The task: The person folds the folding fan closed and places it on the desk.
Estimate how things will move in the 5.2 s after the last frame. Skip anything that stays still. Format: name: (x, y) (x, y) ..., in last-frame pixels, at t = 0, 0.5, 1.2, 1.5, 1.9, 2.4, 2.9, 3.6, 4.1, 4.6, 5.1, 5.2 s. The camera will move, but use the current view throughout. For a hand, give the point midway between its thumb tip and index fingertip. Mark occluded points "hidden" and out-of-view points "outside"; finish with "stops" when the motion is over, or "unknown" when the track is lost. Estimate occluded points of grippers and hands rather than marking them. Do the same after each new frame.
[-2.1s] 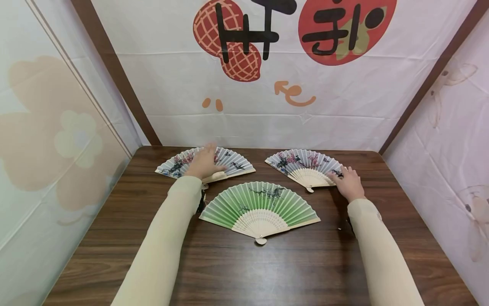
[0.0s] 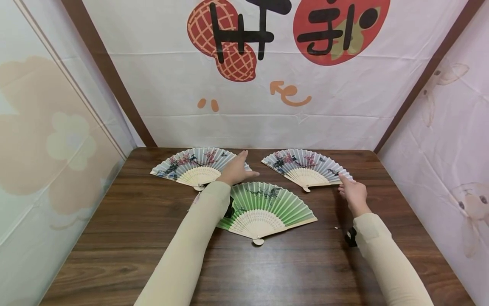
left hand: (243, 162) (247, 162) (251, 160) stops
right hand: (331, 177) (330, 179) (328, 180) (326, 180) stops

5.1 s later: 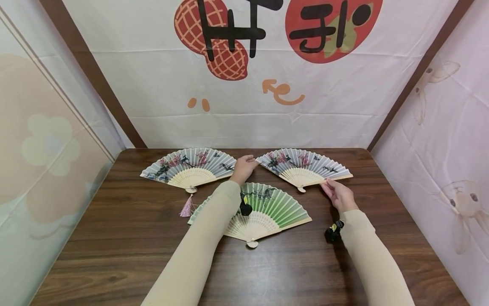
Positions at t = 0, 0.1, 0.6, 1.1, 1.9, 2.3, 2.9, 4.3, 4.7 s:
grey floral folding fan: (302, 166) (302, 166) (301, 163) (302, 159) (301, 156) (300, 155) (299, 154) (296, 152) (295, 152)
left hand: (246, 158) (245, 157) (242, 155) (240, 151) (237, 147) (238, 148) (241, 149) (243, 146) (243, 145)
right hand: (317, 179) (317, 178) (317, 175) (318, 173) (318, 171) (316, 170) (316, 169) (312, 167) (311, 166)

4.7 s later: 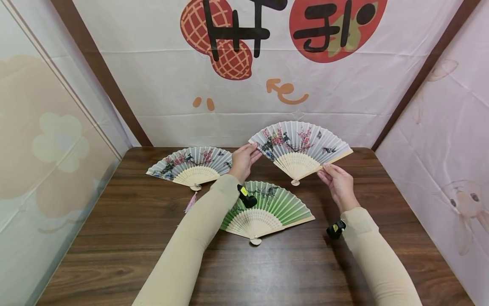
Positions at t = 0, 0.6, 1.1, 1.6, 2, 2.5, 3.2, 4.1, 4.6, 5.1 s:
grey floral folding fan: (298, 150) (297, 151) (296, 152) (296, 152) (294, 153) (294, 153) (292, 155) stops
right hand: (315, 164) (312, 163) (311, 164) (309, 163) (308, 164) (306, 163) (303, 163) (301, 164) stops

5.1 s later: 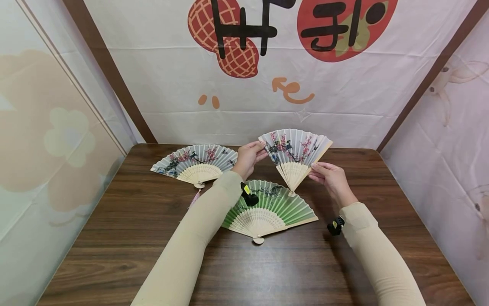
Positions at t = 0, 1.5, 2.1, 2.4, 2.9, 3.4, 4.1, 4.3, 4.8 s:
grey floral folding fan: (294, 158) (292, 160) (291, 162) (290, 162) (290, 162) (290, 163) stops
right hand: (303, 165) (298, 165) (295, 166) (294, 166) (292, 166) (292, 167) (290, 166) stops

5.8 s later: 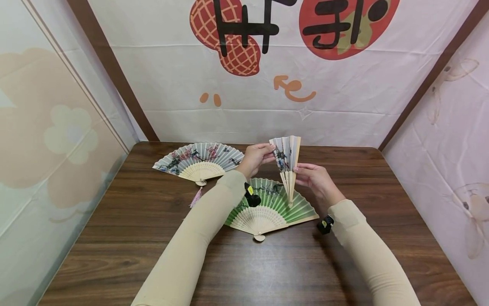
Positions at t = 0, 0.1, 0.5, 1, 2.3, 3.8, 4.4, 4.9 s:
right hand: (285, 167) (285, 167) (285, 168) (284, 169) (280, 172) (278, 173) stops

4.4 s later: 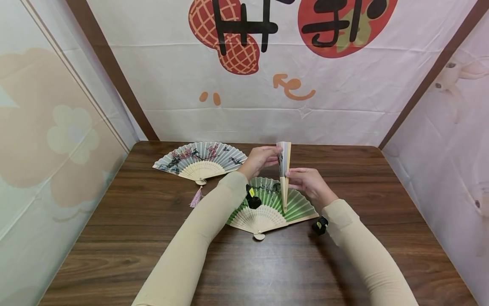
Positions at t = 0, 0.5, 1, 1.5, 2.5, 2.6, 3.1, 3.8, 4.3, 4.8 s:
grey floral folding fan: (284, 173) (284, 173) (283, 173) (282, 173) (283, 171) (284, 170) (289, 164) (295, 156) stops
left hand: (271, 149) (270, 149) (271, 150) (270, 150) (272, 150) (273, 151) (277, 155) stops
right hand: (277, 173) (275, 172) (275, 173) (274, 172) (275, 168) (276, 167) (284, 162) (290, 153) (291, 153) (288, 158)

